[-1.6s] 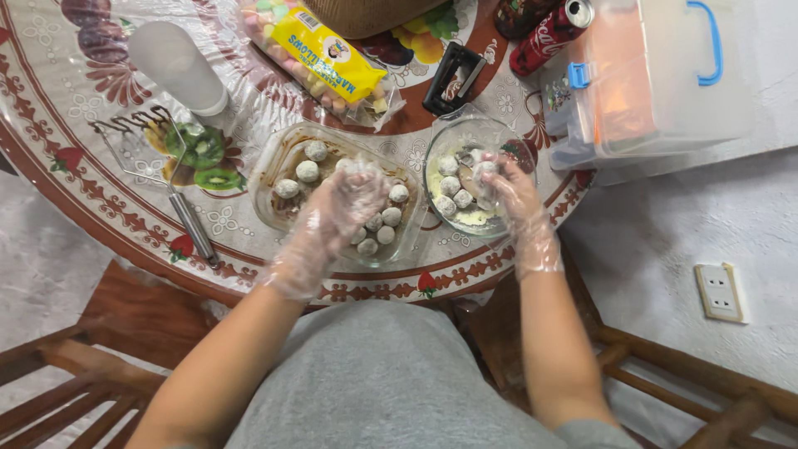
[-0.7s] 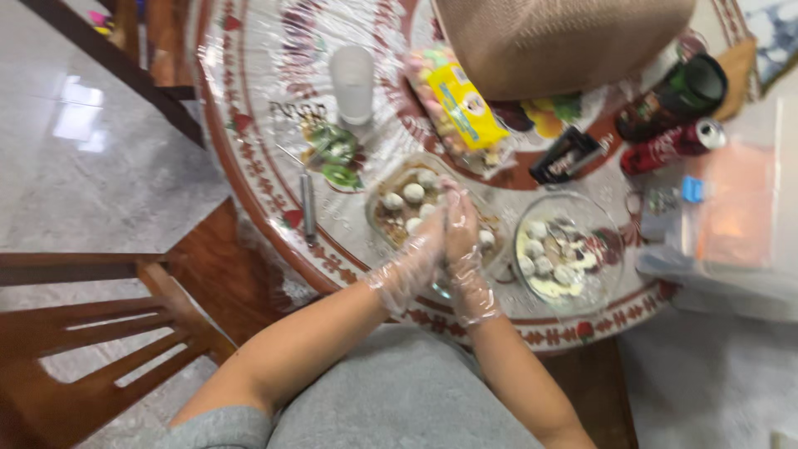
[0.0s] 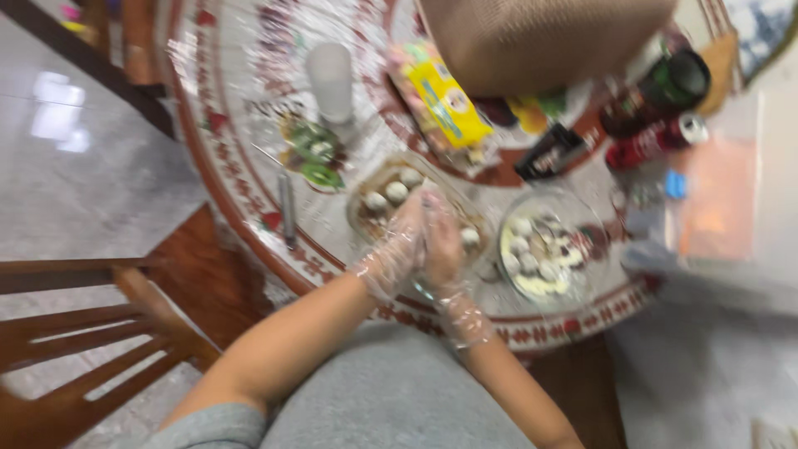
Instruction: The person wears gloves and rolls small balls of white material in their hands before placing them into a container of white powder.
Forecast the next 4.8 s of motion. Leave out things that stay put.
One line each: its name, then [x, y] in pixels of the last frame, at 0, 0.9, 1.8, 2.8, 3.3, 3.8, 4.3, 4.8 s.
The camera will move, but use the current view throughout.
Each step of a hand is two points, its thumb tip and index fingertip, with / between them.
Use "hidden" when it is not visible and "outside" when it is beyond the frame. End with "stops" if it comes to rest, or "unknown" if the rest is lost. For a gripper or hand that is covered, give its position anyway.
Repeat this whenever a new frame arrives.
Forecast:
powder-coated ball: [521, 227] [521, 227] [521, 227] [541, 220] hidden hidden hidden hidden
left hand: [426, 180]/[446, 193] [417, 204]/[439, 214] [400, 184]/[420, 195] [414, 191]/[429, 197] [459, 198]/[480, 225] [446, 205]/[463, 222] [442, 202]/[456, 215] [429, 186]/[442, 198]
right hand: [437, 216]/[430, 200] [432, 217]/[433, 190] [555, 226]/[564, 216] [533, 228]/[545, 214] [473, 193]/[447, 195] [454, 205]/[430, 198] [438, 218]/[432, 194] [430, 223]/[427, 197]

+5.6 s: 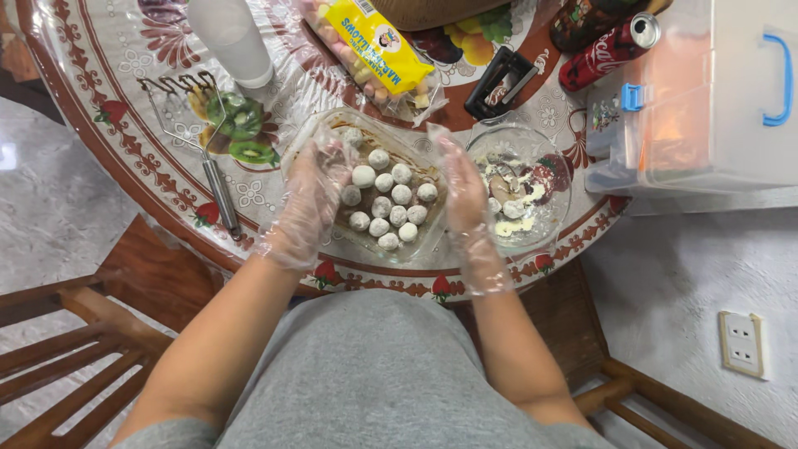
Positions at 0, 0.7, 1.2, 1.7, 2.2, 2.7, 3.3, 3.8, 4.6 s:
powder-coated ball: hidden hidden [482, 171] [388, 186] hidden hidden hidden hidden hidden
left hand: [309, 139]/[328, 135] [374, 146]/[390, 150] [383, 157]/[403, 164] [382, 160]/[391, 177] [386, 152]/[410, 171] [377, 152]/[399, 159] [377, 153]/[400, 155] [375, 150]/[396, 152] [316, 131]/[339, 127]
right hand: [450, 152]/[437, 132] [467, 188]/[486, 170] [488, 175]/[489, 160] [395, 161]/[385, 161] [389, 156]/[369, 135] [376, 175]/[365, 149] [379, 170]/[367, 138] [371, 172]/[356, 145] [544, 172]/[544, 153]

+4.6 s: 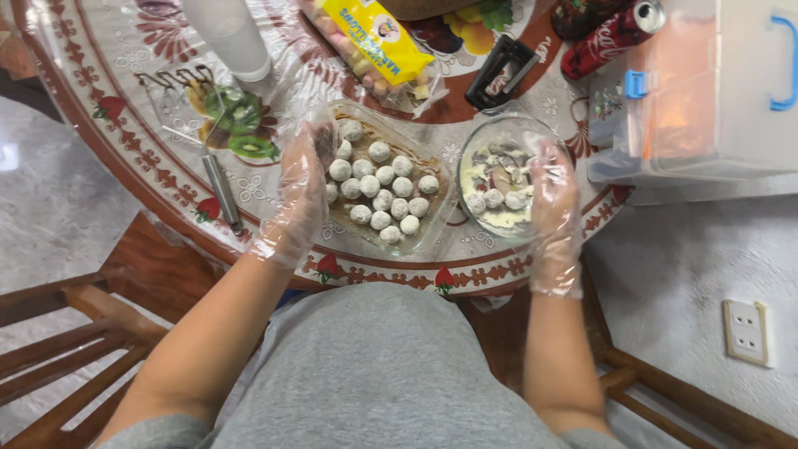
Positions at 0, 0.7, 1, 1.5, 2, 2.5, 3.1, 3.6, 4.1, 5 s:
powder-coated ball: [494, 198] [492, 188] [464, 176] [433, 181] [405, 185] [381, 188] [348, 157] hidden hidden hidden
powder-coated ball: [515, 200] [515, 200] [515, 200] [515, 200] [515, 200] [515, 200] [515, 200] [515, 200] [508, 177] hidden
left hand: [303, 128]/[327, 123] [314, 116]/[331, 115] [374, 153]/[393, 158] [375, 134]/[385, 154] [380, 164]/[401, 174] [372, 161]/[392, 164] [331, 126]/[344, 129] [318, 125]/[335, 119] [327, 131]/[353, 137] [374, 144]/[393, 147]
right hand: [536, 162]/[537, 143] [491, 198]/[492, 198] [472, 174]/[463, 161] [385, 183]/[382, 155] [390, 158]/[379, 133] [387, 156]/[377, 136] [420, 150]/[414, 122] [528, 164]/[544, 138] [494, 181]/[499, 172] [387, 181]/[377, 148]

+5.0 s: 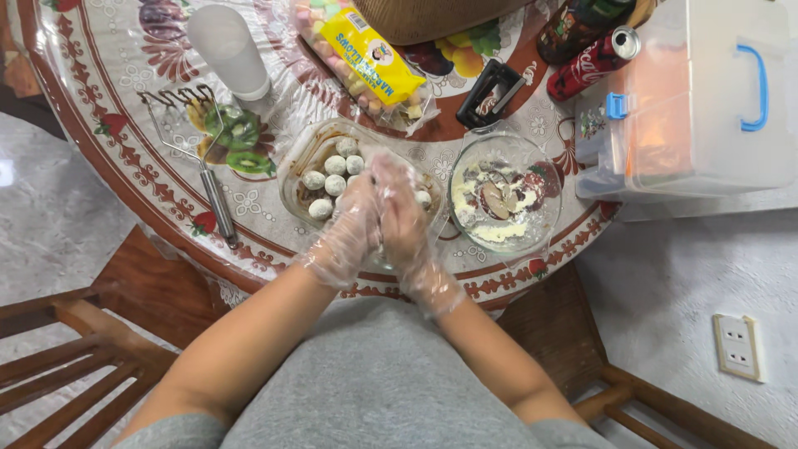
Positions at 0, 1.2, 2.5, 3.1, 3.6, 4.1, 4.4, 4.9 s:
powder-coated ball: [464, 215] [464, 215] hidden [473, 208] [457, 193] [413, 192] [388, 191] [351, 190]
left hand: [376, 156]/[394, 160] [363, 171]/[381, 179] [330, 205]/[323, 216] [355, 146]/[376, 158] [402, 163]/[430, 176] [367, 158]/[388, 163] [362, 162]/[382, 160] [350, 161]/[355, 169]
right hand: [387, 191]/[379, 160] [364, 171]/[360, 140] [476, 173]/[468, 161] [463, 205]/[467, 202] [472, 186]/[456, 180] [367, 197]/[358, 170] [370, 198]/[360, 166] [417, 173]/[413, 151]

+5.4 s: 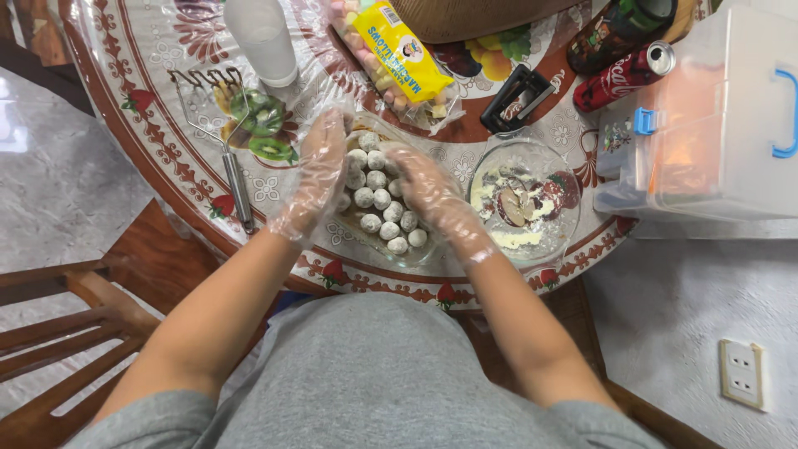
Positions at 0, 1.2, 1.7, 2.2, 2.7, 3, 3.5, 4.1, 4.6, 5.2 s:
round glass bowl: [524, 203] [524, 203] [530, 190] [544, 197] [549, 200] [545, 201] [560, 208] [554, 203] [539, 199] [539, 199]
left hand: [335, 106]/[354, 118] [355, 141]/[371, 140] [514, 131]/[510, 130] [525, 143]/[515, 144] [556, 131]/[547, 141] [528, 157]/[530, 155] [573, 167]/[581, 148] [549, 139]/[550, 136] [506, 117]/[498, 126] [396, 152]/[417, 165]
right hand: [394, 186]/[387, 157] [503, 178]/[493, 166] [562, 211]/[557, 206] [523, 223]/[522, 221] [505, 197]/[497, 204] [569, 193]/[551, 197] [527, 241]/[525, 224] [556, 177]/[541, 168] [553, 177]/[539, 170] [415, 171]/[410, 159]

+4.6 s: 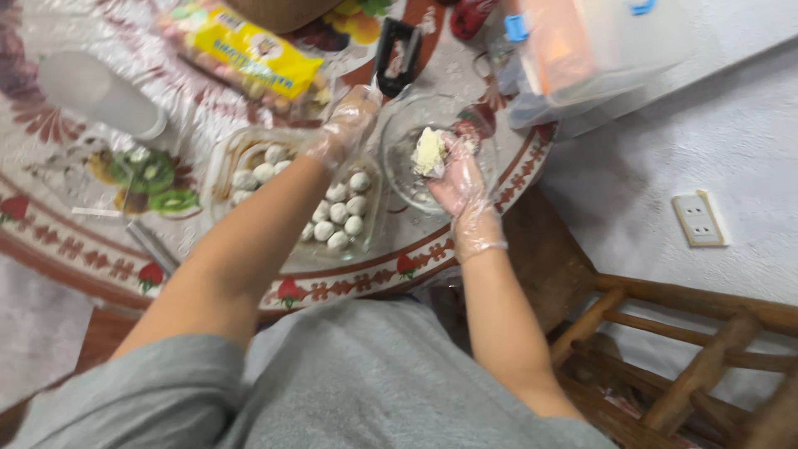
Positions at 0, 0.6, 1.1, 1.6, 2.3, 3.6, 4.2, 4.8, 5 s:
left hand: [373, 94]/[373, 104] [278, 169]/[306, 173] [242, 167]/[247, 162] [254, 203]/[263, 200] [309, 198]/[300, 183] [278, 167]/[284, 177] [285, 175]/[290, 173] [396, 123]/[395, 119] [402, 124]/[399, 120]
right hand: [441, 135]/[426, 134] [299, 183]/[294, 171] [246, 169]/[251, 144] [292, 194]/[304, 196] [329, 204]/[321, 191] [318, 188]/[321, 175] [390, 163]/[381, 170] [425, 169]/[415, 153] [401, 166]/[391, 153]

